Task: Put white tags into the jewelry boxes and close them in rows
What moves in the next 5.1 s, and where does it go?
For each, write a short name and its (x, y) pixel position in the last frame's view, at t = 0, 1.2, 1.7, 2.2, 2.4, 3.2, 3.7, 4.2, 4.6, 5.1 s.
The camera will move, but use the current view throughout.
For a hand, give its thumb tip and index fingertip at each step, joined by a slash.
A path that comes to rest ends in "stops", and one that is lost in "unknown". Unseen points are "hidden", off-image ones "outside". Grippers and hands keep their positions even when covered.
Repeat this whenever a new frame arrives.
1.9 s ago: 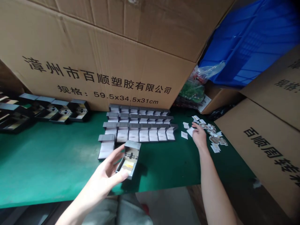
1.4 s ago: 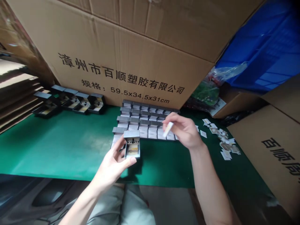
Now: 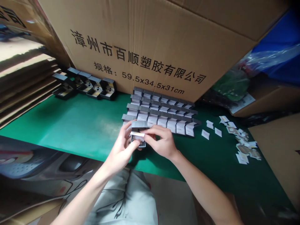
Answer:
right hand: (143, 135)/(140, 136) (145, 137)/(140, 138) (146, 137)/(140, 139) (147, 137)/(143, 140) (148, 136)/(144, 140) (149, 137)/(146, 140) (147, 137)/(144, 139) (146, 137)/(145, 141) stops

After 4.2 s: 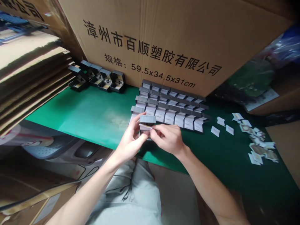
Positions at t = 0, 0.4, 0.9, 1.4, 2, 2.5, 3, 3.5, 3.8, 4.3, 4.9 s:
white tag insert: (146, 128) (146, 128) (146, 127) (146, 128) (148, 129) (150, 133) (149, 133) (148, 132) (148, 131) (147, 134) (148, 131)
left hand: (150, 130)/(145, 113) (150, 131)/(146, 114) (149, 131)/(146, 114) (149, 131)/(145, 114) (149, 131)/(146, 113) (151, 133)/(147, 113) (151, 135)/(147, 113) (150, 135)/(147, 113) (149, 135)/(148, 114) (146, 136)/(147, 114) (148, 132)/(147, 114)
right hand: (154, 129)/(152, 132) (153, 129)/(152, 133) (153, 127)/(153, 134) (153, 129)/(151, 133) (152, 131)/(151, 135) (156, 132)/(151, 135) (156, 134)/(148, 132) (152, 135)/(148, 135) (151, 133)/(147, 133) (149, 136)/(148, 132) (152, 132)/(153, 137)

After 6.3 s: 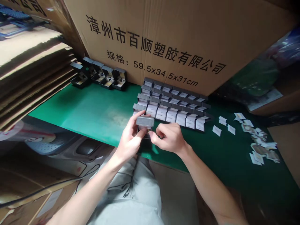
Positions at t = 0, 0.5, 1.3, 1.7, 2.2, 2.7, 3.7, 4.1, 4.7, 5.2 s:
gray hinged jewelry box: (145, 127) (148, 127) (147, 128) (147, 130) (149, 131) (151, 131) stops
left hand: (148, 127)/(144, 112) (146, 129)/(145, 113) (145, 130)/(144, 112) (143, 130)/(147, 115) (143, 130)/(148, 116) (143, 133)/(150, 117) (148, 130)/(150, 117) (150, 132)/(151, 117) stops
right hand: (151, 132)/(160, 138) (150, 131)/(153, 137) (150, 133)/(153, 138) (150, 131)/(157, 131) (150, 128)/(149, 122) (152, 127)/(151, 123) (153, 126)/(151, 118) (152, 128)/(150, 119) (150, 131)/(148, 119) (152, 133)/(148, 125)

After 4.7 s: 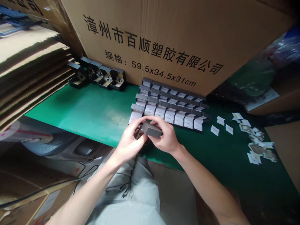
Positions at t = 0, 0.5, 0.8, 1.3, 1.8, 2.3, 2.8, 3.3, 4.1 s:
left hand: (149, 133)/(149, 118) (149, 133)/(150, 118) (148, 132)/(151, 121) (150, 132)/(151, 123) (151, 135)/(152, 123) stops
right hand: (147, 131)/(146, 119) (150, 133)/(146, 125) (153, 131)/(148, 124) (154, 132)/(147, 125) (154, 136)/(145, 128) (154, 136)/(146, 127) stops

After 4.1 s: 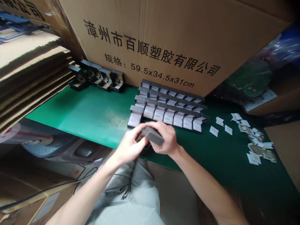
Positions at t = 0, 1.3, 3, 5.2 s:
white folded tag: (214, 131) (214, 131) (214, 131) (150, 132)
right hand: (152, 136)/(146, 127) (151, 136)/(146, 128) (156, 129)/(155, 116) (155, 124)/(150, 119)

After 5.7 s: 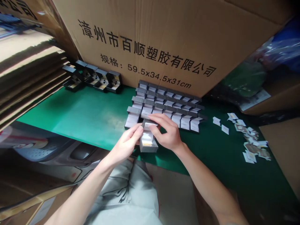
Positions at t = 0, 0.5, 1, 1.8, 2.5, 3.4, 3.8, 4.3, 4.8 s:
left hand: (143, 128)/(149, 130) (144, 129)/(151, 127) (148, 138)/(146, 122) (151, 145)/(145, 120) (151, 144)/(145, 122) stops

